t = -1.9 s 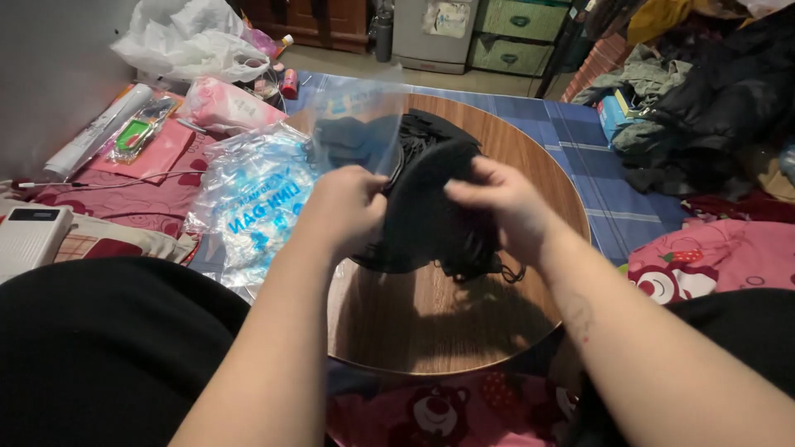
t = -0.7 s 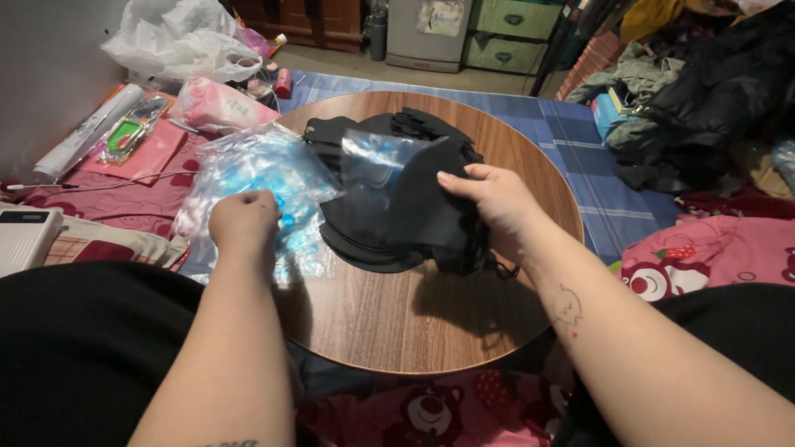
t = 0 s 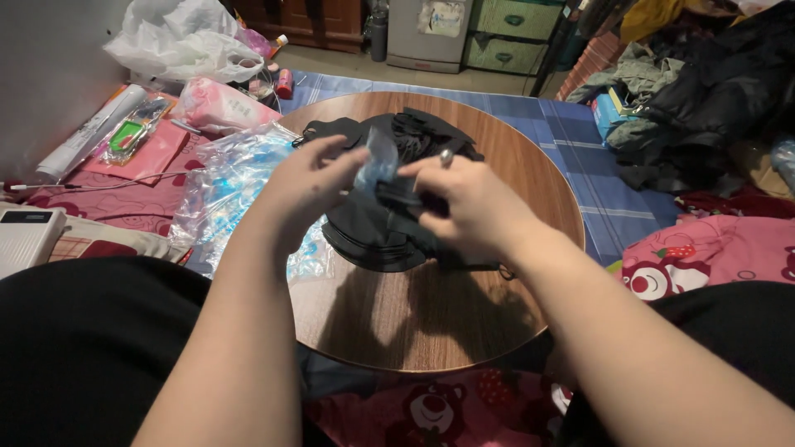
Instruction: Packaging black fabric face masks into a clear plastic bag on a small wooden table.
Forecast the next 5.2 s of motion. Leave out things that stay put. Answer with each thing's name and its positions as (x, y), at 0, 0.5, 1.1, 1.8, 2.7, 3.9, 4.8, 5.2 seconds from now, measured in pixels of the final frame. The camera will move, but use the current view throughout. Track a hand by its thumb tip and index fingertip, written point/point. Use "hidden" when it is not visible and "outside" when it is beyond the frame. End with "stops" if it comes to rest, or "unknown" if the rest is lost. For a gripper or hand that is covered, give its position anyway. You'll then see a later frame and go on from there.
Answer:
stack of black face masks: (420, 214) (407, 229) (389, 248) (408, 234) (441, 287) (465, 245) (470, 239) (508, 256)
clear plastic bag with blue print: (376, 168) (377, 205) (367, 217) (297, 144) (370, 197) (365, 215) (371, 221) (404, 227)
left hand: (372, 145)/(342, 142) (372, 185)/(364, 173) (349, 217)/(343, 223) (262, 124)/(280, 125) (405, 198)/(411, 218) (445, 202)/(454, 217) (462, 205)/(461, 192) (515, 221)/(512, 201)
right hand: (422, 215)/(421, 202) (404, 237)/(400, 223) (395, 258)/(385, 244) (408, 224)/(404, 207) (434, 266)/(409, 220) (446, 208)/(436, 221) (437, 200)/(430, 207) (440, 203)/(436, 200)

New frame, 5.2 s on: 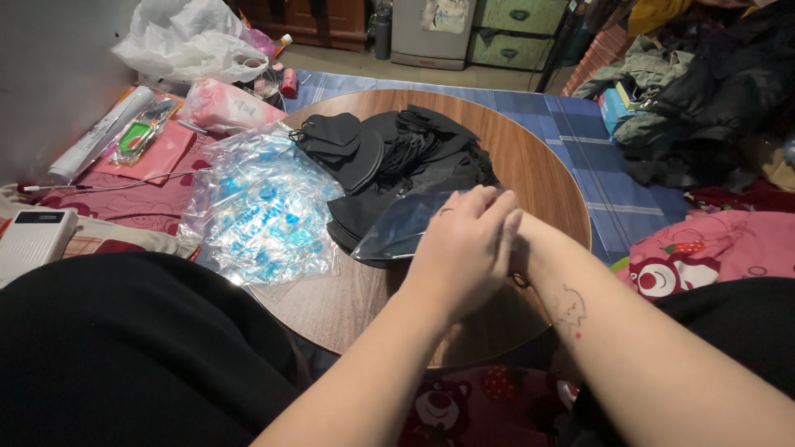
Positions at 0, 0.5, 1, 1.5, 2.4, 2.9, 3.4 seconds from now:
stack of black face masks: (512, 255) (449, 217) (429, 220) (423, 205) (428, 199) (394, 169) (402, 162)
clear plastic bag with blue print: (407, 226) (459, 209) (438, 212) (442, 205) (431, 199) (390, 169) (398, 152)
left hand: (519, 220)/(516, 199) (409, 146)/(398, 141) (409, 173)/(405, 199) (422, 176)/(414, 186) (415, 173)/(408, 178) (354, 146)/(361, 159) (370, 146)/(378, 152)
right hand: (444, 202)/(439, 198) (441, 205)/(444, 183) (431, 197)/(430, 191) (423, 200)/(438, 193) (497, 135)/(491, 156) (469, 149)/(474, 168) (400, 175)/(401, 176)

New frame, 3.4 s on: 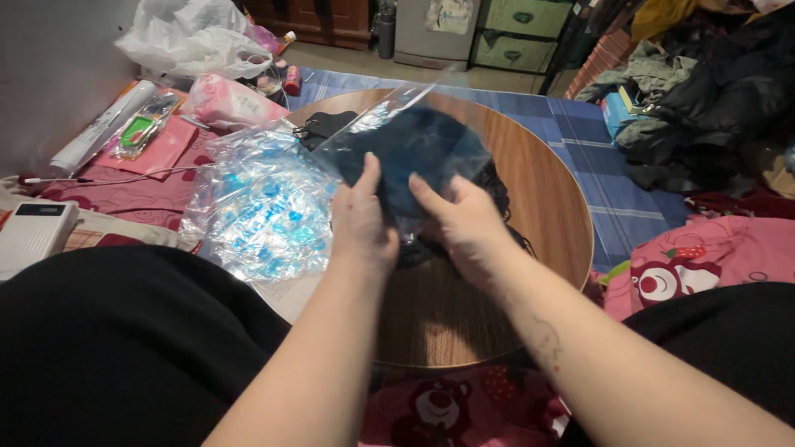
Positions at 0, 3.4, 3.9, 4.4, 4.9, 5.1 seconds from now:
black fabric face mask: (486, 249) (486, 249) (486, 249) (486, 249) (486, 249) (463, 238)
left hand: (376, 143)/(383, 149) (380, 196)/(394, 203) (383, 200)/(397, 205) (387, 201)/(397, 206) (399, 207)/(407, 213) (406, 214)/(414, 219)

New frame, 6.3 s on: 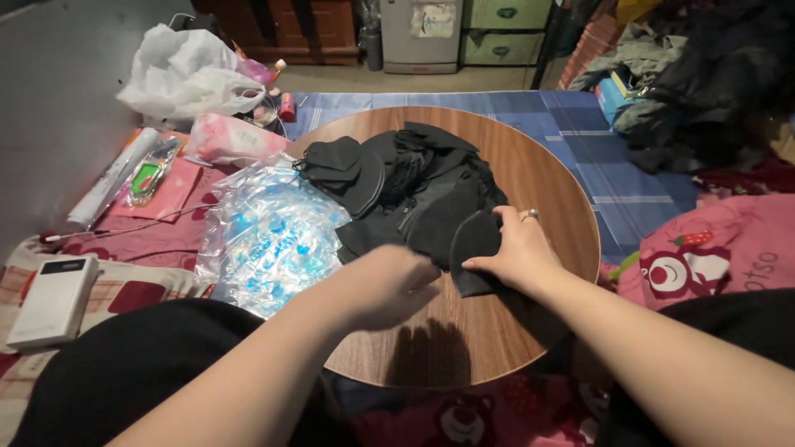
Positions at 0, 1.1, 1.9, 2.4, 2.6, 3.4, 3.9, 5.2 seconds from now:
black fabric face mask: (477, 252) (445, 235) (452, 240) (454, 241) (453, 238) (412, 197) (411, 201) (441, 209)
black fabric face mask: hidden hidden (445, 165) (445, 165) (450, 166) (476, 180) (451, 198) (449, 207)
left hand: (433, 295)/(424, 294) (427, 204)/(431, 236) (446, 222)/(449, 244) (450, 224)/(454, 243) (451, 221)/(454, 242) (407, 173)/(427, 183) (422, 149)/(438, 185) (450, 171)/(448, 177)
right hand: (467, 268)/(498, 212) (477, 215)/(477, 216) (475, 151)/(471, 146) (463, 165)/(456, 148) (473, 164)/(462, 143) (476, 154)/(468, 134) (444, 165)/(442, 151) (442, 178)/(450, 171)

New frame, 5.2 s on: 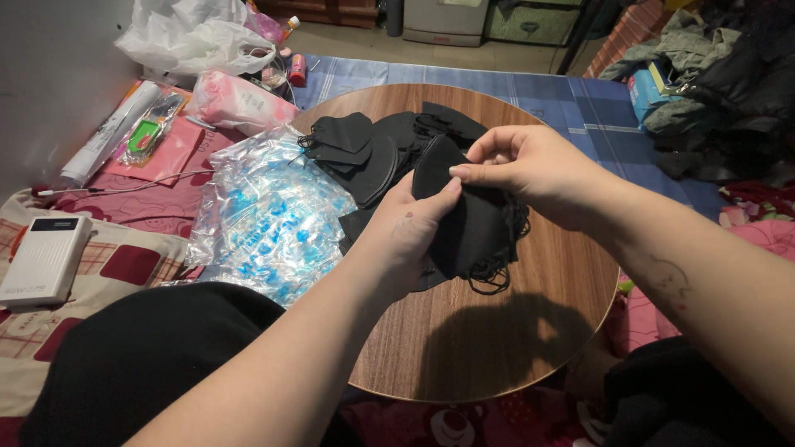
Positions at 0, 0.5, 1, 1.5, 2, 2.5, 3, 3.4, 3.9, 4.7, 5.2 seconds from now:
black fabric face mask: (457, 211) (458, 211) (449, 206) (413, 193) (417, 200) (420, 199) (393, 174) (401, 180) (424, 195) (444, 208) (450, 211)
black fabric face mask: hidden hidden hidden (478, 217) (478, 217) (477, 209) (500, 165) (581, 207) (533, 196) (479, 216) (481, 219)
left hand: (474, 172)/(469, 175) (468, 172)/(468, 178) (445, 168)/(449, 170) (389, 161)/(388, 159) (397, 170)/(386, 169) (401, 168)/(385, 167) (369, 155)/(378, 159) (378, 165)/(390, 178) (412, 176)/(423, 187) (416, 145)/(469, 193) (443, 135)/(464, 185)
right hand: (462, 174)/(471, 167) (461, 176)/(468, 174) (447, 188)/(450, 170) (477, 210)/(500, 196) (466, 230)/(489, 190) (471, 229)/(491, 189) (518, 164)/(512, 153) (585, 170)/(638, 180) (539, 152)/(541, 173) (471, 176)/(480, 171) (472, 176)/(484, 169)

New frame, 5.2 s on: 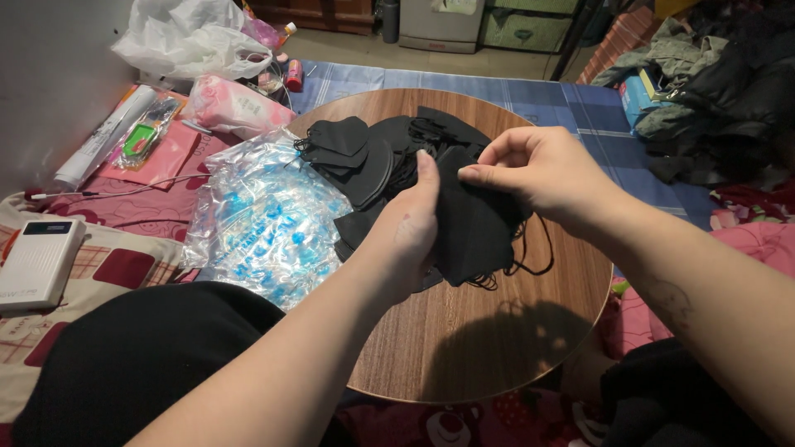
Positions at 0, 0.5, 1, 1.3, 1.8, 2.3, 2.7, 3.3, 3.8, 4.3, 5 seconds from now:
black fabric face mask: (445, 211) (462, 220) (448, 202) (427, 194) (398, 184) (402, 187) (406, 193) (412, 209) (436, 218) (453, 223) (457, 229)
black fabric face mask: (475, 217) (472, 220) (457, 202) hidden hidden hidden hidden hidden hidden hidden hidden
black fabric face mask: hidden hidden hidden hidden (469, 214) (469, 214) (468, 214) (506, 147) (467, 226) stops
left hand: (437, 135)/(459, 187) (495, 185)/(493, 201) (429, 168)/(433, 174) (389, 154)/(391, 158) (369, 147)/(361, 149) (374, 155)/(369, 158) (385, 165)/(378, 168) (394, 177)/(391, 183) (450, 172)/(469, 207) (433, 130)/(463, 200) (464, 193)/(469, 217)
right hand: (466, 177)/(479, 171) (466, 175)/(480, 172) (463, 187)/(474, 203) (478, 176)/(480, 184) (469, 240)/(487, 194) (471, 236)/(487, 195) (476, 239)/(484, 204) (520, 117)/(519, 123) (451, 198)/(461, 194) (453, 194)/(465, 192) (448, 192)/(461, 184)

